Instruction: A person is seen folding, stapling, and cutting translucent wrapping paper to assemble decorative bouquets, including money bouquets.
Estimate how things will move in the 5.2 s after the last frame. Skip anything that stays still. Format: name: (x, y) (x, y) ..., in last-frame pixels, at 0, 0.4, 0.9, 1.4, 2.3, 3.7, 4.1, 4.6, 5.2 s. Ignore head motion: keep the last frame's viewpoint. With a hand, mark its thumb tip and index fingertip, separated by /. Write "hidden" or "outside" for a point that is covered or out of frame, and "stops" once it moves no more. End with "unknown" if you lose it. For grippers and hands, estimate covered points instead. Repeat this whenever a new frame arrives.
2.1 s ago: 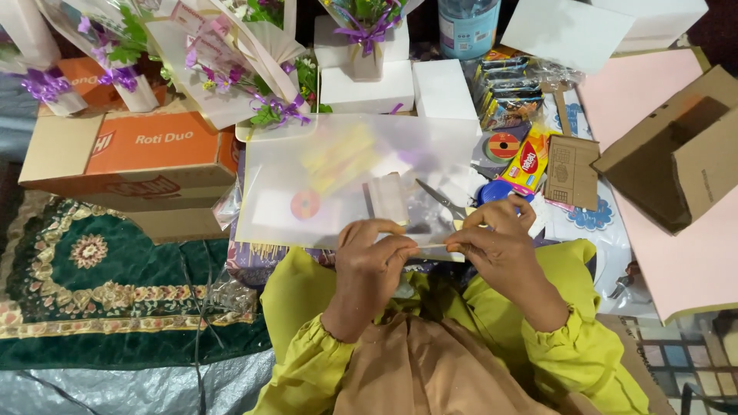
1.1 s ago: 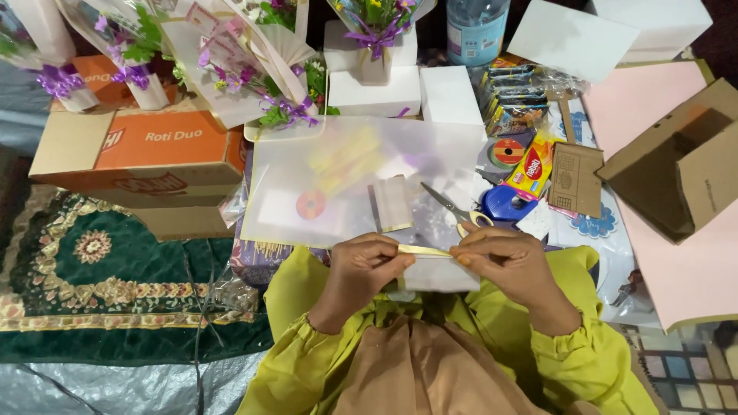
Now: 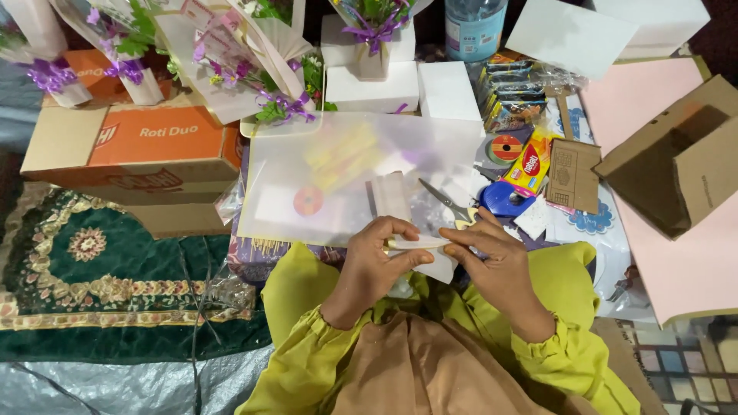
left hand: (431, 254)/(415, 241) (420, 248)/(415, 244) (419, 244)/(417, 247) (407, 241)/(420, 243) (416, 238)/(418, 234) (403, 254)/(412, 244) (417, 247)/(414, 240) stops
right hand: (444, 246)/(442, 232) (440, 248)/(440, 235) (440, 253)/(445, 258) (455, 245)/(456, 250) (453, 247)/(452, 234) (453, 251)/(454, 243) (452, 246)/(446, 245) (457, 246)/(450, 244) (451, 253)/(449, 239)

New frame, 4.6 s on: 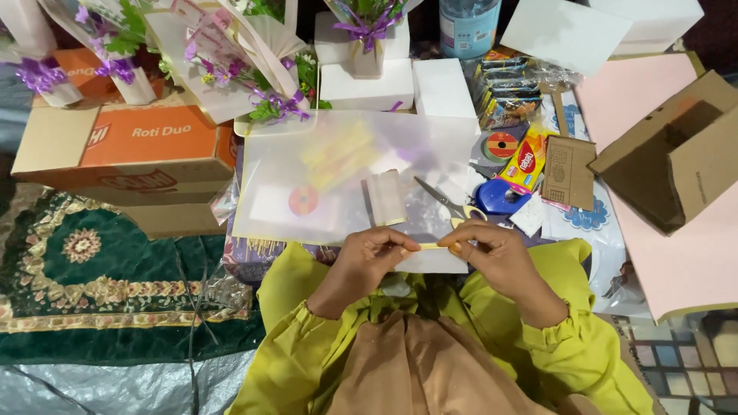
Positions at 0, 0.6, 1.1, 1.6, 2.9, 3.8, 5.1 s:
small gold-edged translucent wrapping paper: (430, 257) (427, 250) (429, 247) (428, 249) (426, 249) (431, 264) (446, 225)
left hand: (405, 251)/(416, 250) (410, 249)/(416, 235) (410, 243)/(412, 243) (398, 249)/(409, 246) (406, 239)/(410, 246) (404, 267)/(408, 269) (422, 238)/(422, 232)
right hand: (452, 245)/(444, 243) (445, 252)/(443, 237) (452, 239)/(451, 244) (460, 242)/(449, 240) (450, 244)/(453, 248) (454, 263)/(466, 261) (436, 253)/(438, 252)

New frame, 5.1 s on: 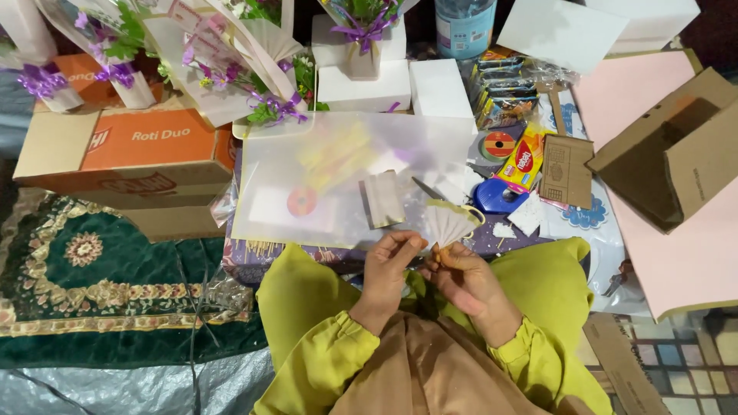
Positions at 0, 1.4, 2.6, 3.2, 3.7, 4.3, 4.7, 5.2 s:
small gold-edged translucent wrapping paper: (446, 224) (414, 216) (431, 221) (407, 208) (378, 176) (383, 171) (380, 166) (378, 167)
left hand: (423, 237)/(422, 231) (416, 241)/(422, 243) (428, 246)/(423, 241) (408, 230)/(403, 229) (382, 193)/(376, 193) (385, 193)/(382, 192) (381, 187)/(376, 187) (382, 186)/(370, 185)
right hand: (437, 252)/(439, 251) (412, 263)/(424, 244) (431, 250)/(445, 240) (413, 230)/(421, 227) (384, 193)/(395, 182) (388, 189)/(387, 190) (388, 177)/(388, 187) (387, 181)/(393, 185)

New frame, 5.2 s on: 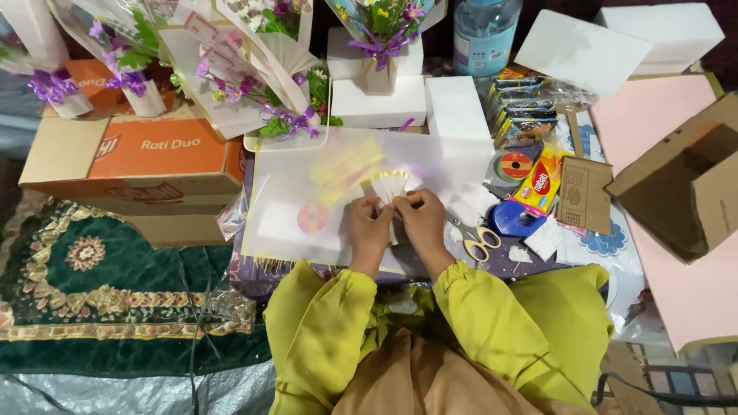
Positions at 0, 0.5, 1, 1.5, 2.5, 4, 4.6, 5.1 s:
small gold-edged translucent wrapping paper: (390, 186) (412, 208) (435, 245) (427, 240) (432, 236) (421, 226) (422, 222) (429, 228)
paper-wrapped foam block: (392, 219) (416, 237) (432, 254) (438, 288) (443, 291) (433, 283) stops
left hand: (393, 205)/(381, 203) (432, 239)/(389, 190) (433, 264)/(385, 222) (435, 266)/(403, 215) (440, 264)/(417, 224) (430, 253)/(413, 228) (423, 253)/(411, 232) (423, 258)/(398, 226)
right hand: (399, 200)/(404, 204) (423, 219)/(429, 218) (435, 257)/(444, 255) (431, 255)/(443, 232) (439, 255)/(437, 250) (436, 254)/(436, 258) (431, 252)/(431, 255) (429, 256)/(432, 258)

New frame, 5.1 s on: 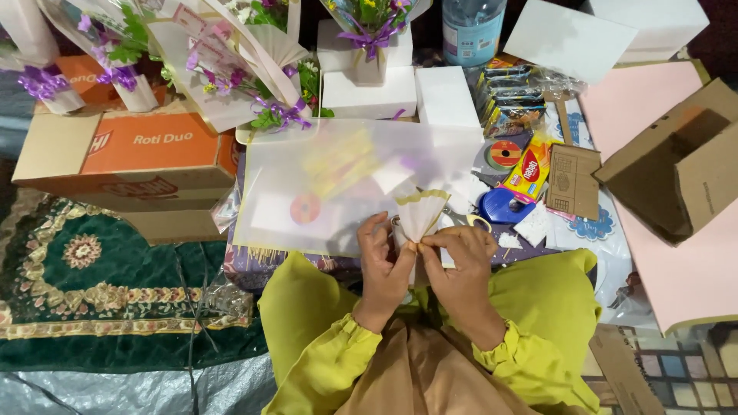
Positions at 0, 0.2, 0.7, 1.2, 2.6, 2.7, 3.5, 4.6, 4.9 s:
small gold-edged translucent wrapping paper: (420, 214) (422, 215) (426, 225) (439, 222) (436, 226) (435, 223) (439, 235) (413, 200) (408, 221)
paper-wrapped foam block: (415, 256) (417, 261) (421, 273) (420, 269) (420, 277) (420, 272) (416, 226) (391, 226) (391, 218)
left hand: (414, 244)/(389, 213) (420, 248)/(394, 215) (425, 256)/(395, 209) (417, 252)/(392, 211) (413, 257)/(398, 229) (414, 252)/(396, 226) (421, 240)/(396, 226) (403, 219)/(397, 213) (407, 232)/(409, 237)
right hand: (420, 241)/(422, 244) (424, 242)/(426, 245) (443, 234)/(465, 196) (439, 236)/(452, 235) (470, 228)/(470, 196) (465, 232)/(468, 200) (419, 250)/(435, 242) (431, 221)/(439, 216) (423, 246)/(435, 233)

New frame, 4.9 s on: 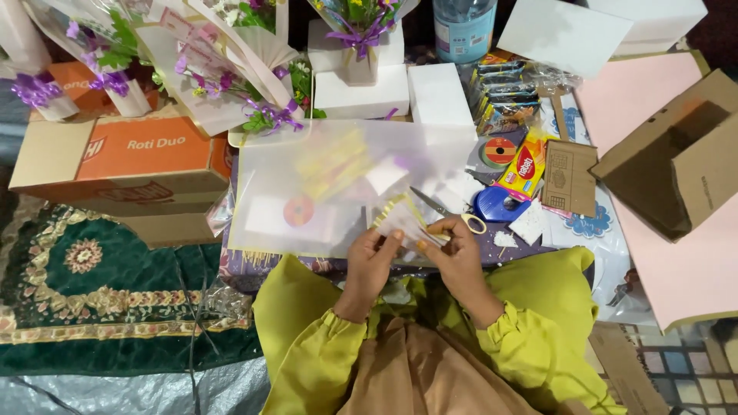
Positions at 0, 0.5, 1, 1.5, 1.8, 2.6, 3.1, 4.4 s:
small gold-edged translucent wrapping paper: (402, 221) (416, 250) (437, 264) (438, 260) (438, 263) (423, 254) (421, 260) (432, 269)
left hand: (401, 233)/(403, 237) (394, 234)/(402, 240) (420, 258)/(422, 258) (415, 249)/(417, 250) (413, 249)/(419, 252) (406, 242)/(407, 240) (415, 246)/(409, 238) (418, 252)/(412, 245)
right hand: (418, 246)/(429, 233) (429, 264)/(435, 250) (448, 244)/(456, 235) (444, 239)/(453, 221) (441, 243)/(447, 218) (434, 245)/(430, 241) (431, 245)/(426, 242) (430, 249)/(435, 243)

